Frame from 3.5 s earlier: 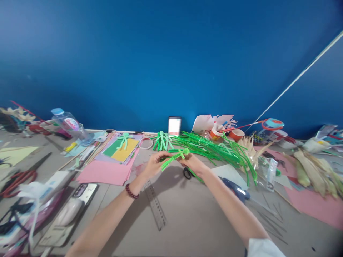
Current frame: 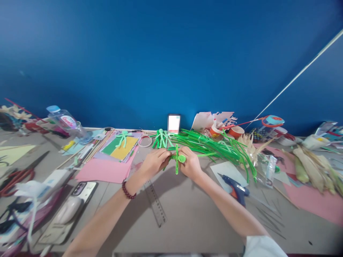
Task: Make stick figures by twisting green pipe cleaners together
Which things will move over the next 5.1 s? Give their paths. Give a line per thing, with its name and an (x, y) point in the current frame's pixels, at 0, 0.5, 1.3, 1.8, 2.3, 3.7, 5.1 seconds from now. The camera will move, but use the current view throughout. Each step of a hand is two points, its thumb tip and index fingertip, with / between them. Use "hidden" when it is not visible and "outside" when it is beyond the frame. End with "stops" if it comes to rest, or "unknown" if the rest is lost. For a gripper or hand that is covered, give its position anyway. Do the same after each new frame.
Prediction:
green pipe cleaner stick figure: (175, 157) (174, 154) (175, 154) (175, 152) (173, 152) stops

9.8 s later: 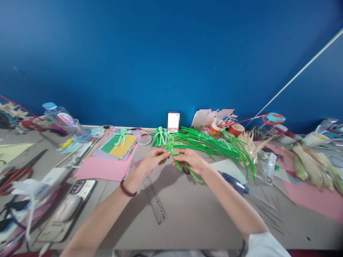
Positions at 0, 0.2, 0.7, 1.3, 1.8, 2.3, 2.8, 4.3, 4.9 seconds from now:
green pipe cleaner stick figure: (172, 153) (172, 153) (172, 153) (171, 152) (172, 152) (172, 151) (172, 151) (169, 149) (166, 158)

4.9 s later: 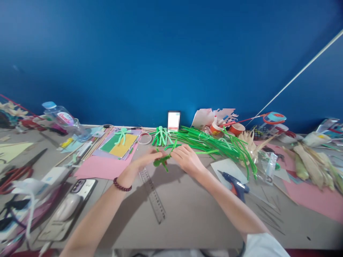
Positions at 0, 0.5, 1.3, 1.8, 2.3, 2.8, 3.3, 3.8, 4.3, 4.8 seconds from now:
green pipe cleaner stick figure: (166, 158) (167, 154) (168, 149) stops
left hand: (166, 153)/(167, 159) (172, 151)/(171, 159) (175, 157)/(174, 155) (172, 156)/(172, 155) (171, 156)/(169, 160) (174, 155)/(173, 158) (173, 155)/(170, 161) (174, 154)/(172, 152) stops

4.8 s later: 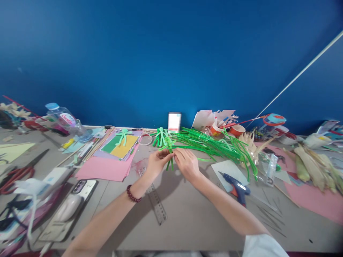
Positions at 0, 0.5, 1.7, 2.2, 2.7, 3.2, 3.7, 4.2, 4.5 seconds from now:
left hand: (175, 155)/(173, 154) (173, 154)/(173, 156) (174, 155)/(172, 155) (173, 154)/(172, 154) (173, 153)/(172, 151) (170, 152)/(169, 148) (170, 152)/(168, 150) (172, 155)/(170, 154) (173, 156)/(170, 155)

